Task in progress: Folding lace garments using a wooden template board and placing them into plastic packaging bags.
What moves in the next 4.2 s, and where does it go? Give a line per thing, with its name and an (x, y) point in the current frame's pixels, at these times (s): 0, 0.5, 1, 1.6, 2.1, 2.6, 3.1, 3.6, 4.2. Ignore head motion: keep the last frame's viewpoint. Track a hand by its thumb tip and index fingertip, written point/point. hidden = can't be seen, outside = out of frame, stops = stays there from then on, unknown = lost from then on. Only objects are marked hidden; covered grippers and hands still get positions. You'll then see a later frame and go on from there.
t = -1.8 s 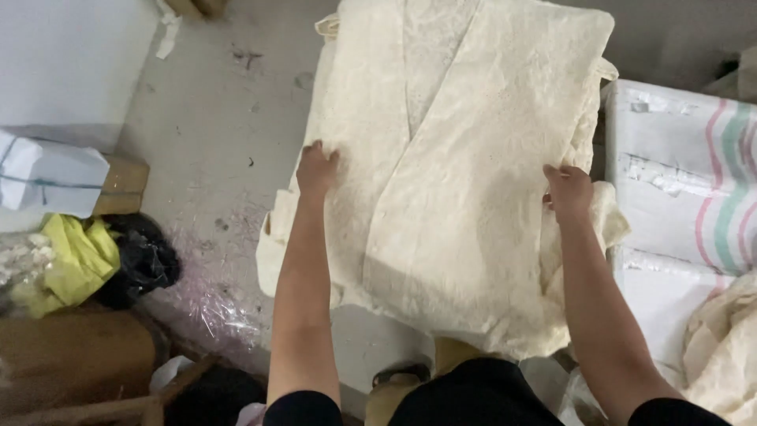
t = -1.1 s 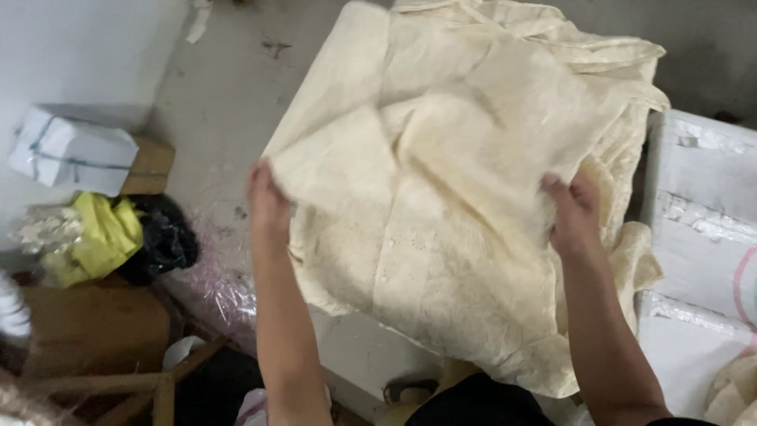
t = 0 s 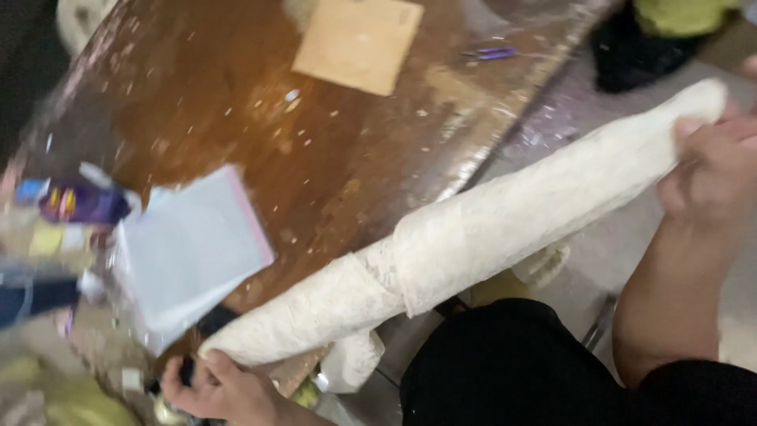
cream lace garment: (444, 248) (292, 114) (189, 22) (298, 127) (321, 135) (316, 123) (314, 120) (277, 114) (277, 114)
wooden template board: (358, 43) (358, 43) (358, 43) (358, 43) (358, 43) (358, 43) outside outside (247, 83)

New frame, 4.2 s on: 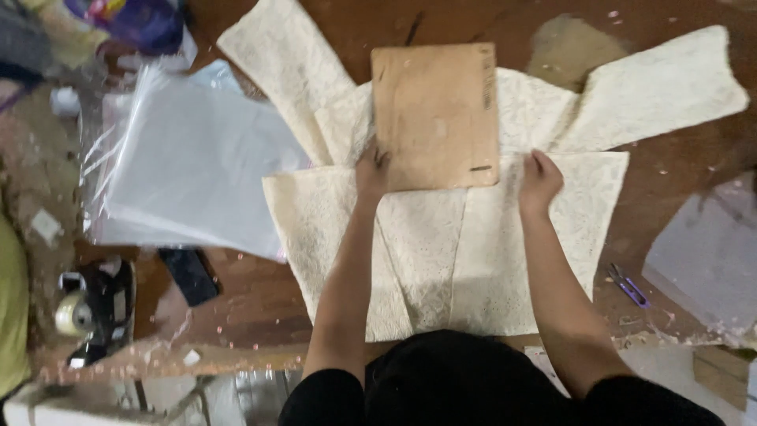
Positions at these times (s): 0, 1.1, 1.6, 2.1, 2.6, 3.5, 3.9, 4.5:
cream lace garment: (450, 219) (456, 279) (466, 247) (461, 222) (440, 229) (464, 232) (484, 250) (480, 260)
wooden template board: (435, 116) (440, 100) stops
left hand: (388, 154)/(375, 137) (369, 355)/(366, 322) (400, 311)/(400, 296) (359, 289)/(343, 268) (344, 294)/(321, 277) (392, 328)/(392, 286) (426, 334)/(428, 302) (401, 365)/(414, 353)
right hand: (527, 157)/(534, 152) (377, 224)/(392, 206) (456, 210)/(464, 200) (443, 157)/(461, 135) (430, 160)/(448, 139) (406, 136)/(414, 132) (419, 323)/(429, 304) (444, 347)/(445, 335)

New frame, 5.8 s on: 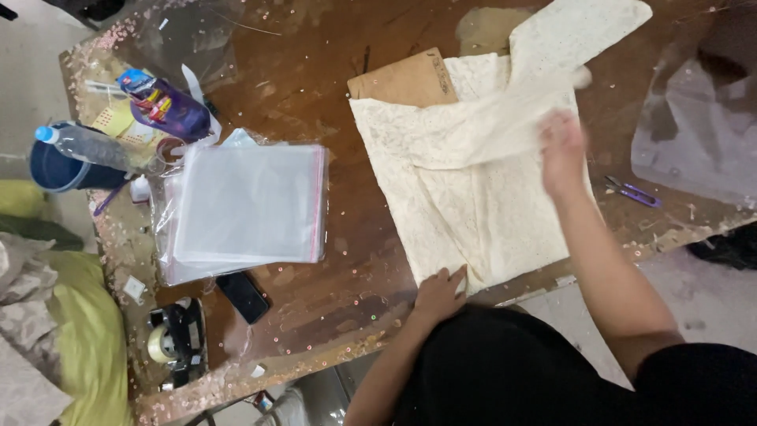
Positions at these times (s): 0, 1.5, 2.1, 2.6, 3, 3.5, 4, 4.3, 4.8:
cream lace garment: (473, 178) (453, 167) (445, 168) (430, 176) (415, 191) (423, 188) (429, 177) (427, 165) (433, 177)
left hand: (466, 294)/(464, 267) (436, 248)/(439, 239) (500, 213)/(481, 200) (458, 277)/(454, 275) (454, 292)/(453, 274) (398, 170)/(396, 151) (335, 194)/(324, 200) (484, 122)/(474, 103) (482, 133)/(474, 109)
right hand: (554, 118)/(551, 116) (390, 172)/(386, 159) (531, 83)/(533, 99) (385, 226)/(382, 203) (466, 211)/(475, 189) (462, 250)/(464, 225) stops

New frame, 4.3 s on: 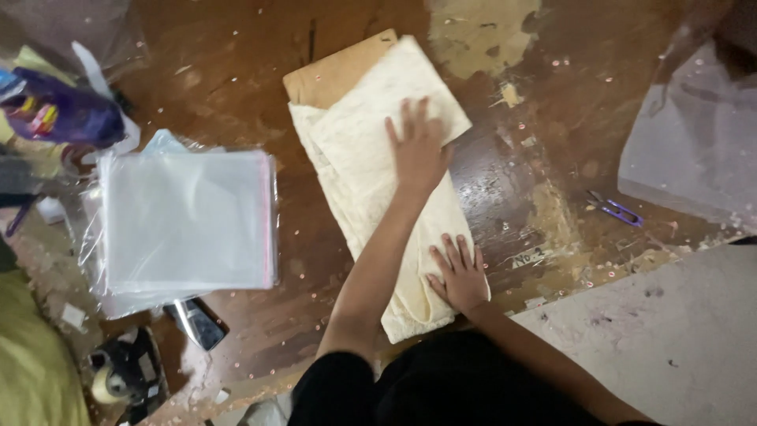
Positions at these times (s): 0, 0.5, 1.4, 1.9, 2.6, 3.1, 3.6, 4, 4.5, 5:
cream lace garment: (384, 189) (392, 203) (393, 215) (384, 186) (364, 165) (385, 235) (388, 233) (402, 233) (403, 235) (400, 225)
wooden template board: (335, 71) (335, 71) (335, 71) (335, 71) (322, 89) (426, 310) (426, 310) (426, 310) (436, 317) (437, 301)
left hand: (449, 144)/(438, 121) (448, 155)/(438, 126) (350, 295)/(356, 274) (343, 266)/(347, 244) (304, 174)/(287, 172) (334, 299)/(330, 284) (354, 292)/(345, 283) (357, 299)/(346, 290) (353, 295)/(355, 289) (362, 279)/(363, 280)
right hand: (428, 277)/(430, 248) (429, 282)/(432, 253) (503, 251)/(495, 229) (438, 216)/(429, 201) (401, 144)/(414, 130) (432, 243)/(426, 219) (422, 256)/(433, 243) (506, 219)/(513, 209) (454, 235)/(463, 241) (473, 185)/(498, 166)

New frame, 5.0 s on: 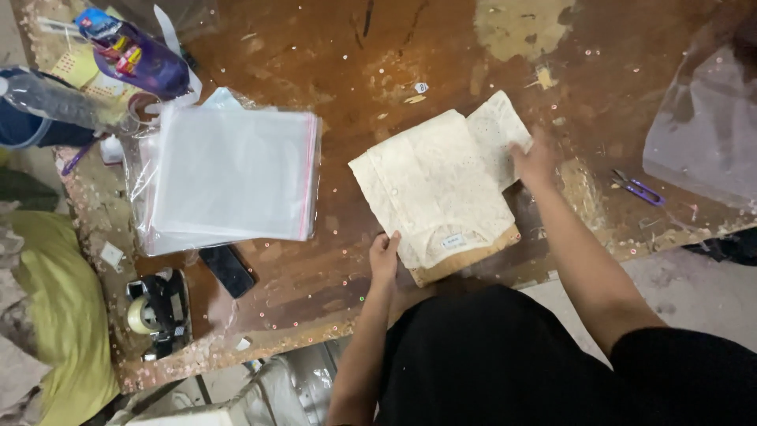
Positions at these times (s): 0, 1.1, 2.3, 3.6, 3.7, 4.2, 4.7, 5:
cream lace garment: (435, 187) (455, 185) (447, 234) (455, 219) (456, 218) (525, 222) (606, 247) (601, 229)
wooden template board: (466, 259) (519, 248) (548, 88) stops
clear plastic bag: hidden hidden hidden (230, 173) (228, 175) (390, 206) (427, 201) (436, 177)
left hand: (396, 233)/(395, 237) (443, 239)/(428, 236) (438, 271)/(403, 249) (288, 219)/(286, 220) (269, 210)/(270, 212) (449, 273)/(445, 261) (506, 252)/(504, 223) (503, 199)/(510, 188)
right hand: (512, 144)/(535, 130) (517, 269)/(517, 271) (461, 204)/(475, 186) (440, 219)/(462, 202) (441, 219)/(464, 203) (513, 222)/(534, 212) (595, 251)/(631, 233) (598, 237)/(619, 221)

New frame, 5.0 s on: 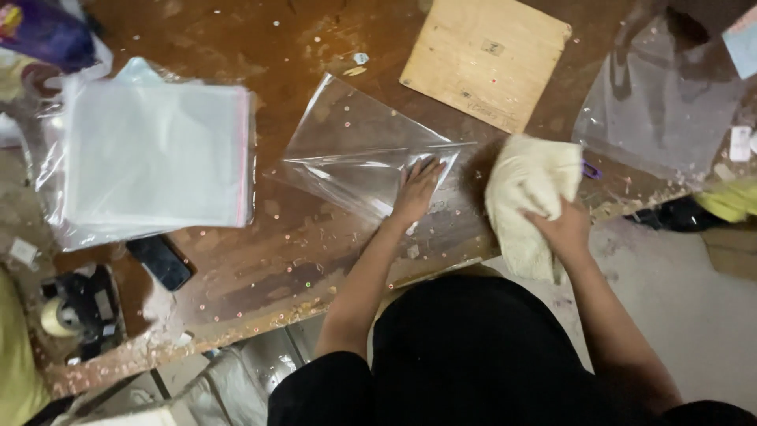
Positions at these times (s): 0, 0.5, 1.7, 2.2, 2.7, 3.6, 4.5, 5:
cream lace garment: (532, 204) (464, 227) (413, 219) (393, 214) (396, 219) (371, 149) (362, 144) (359, 152)
clear plastic bag: (369, 154) (368, 171) (415, 220) (397, 213) (389, 217) (374, 156) (367, 155) (366, 163)
left hand: (436, 176)/(445, 164) (432, 232)/(449, 219) (379, 252)/(375, 238) (318, 209)/(280, 210) (318, 214)/(281, 217) (404, 211)/(388, 185) (353, 243)/(350, 235) (342, 247)/(353, 245)
right hand: (526, 212)/(547, 195) (431, 246)/(447, 222) (387, 217)/(402, 191) (371, 186)/(376, 155) (390, 268)/(365, 250) (414, 215)/(401, 227) (391, 245)/(391, 234) (357, 265)/(357, 259)

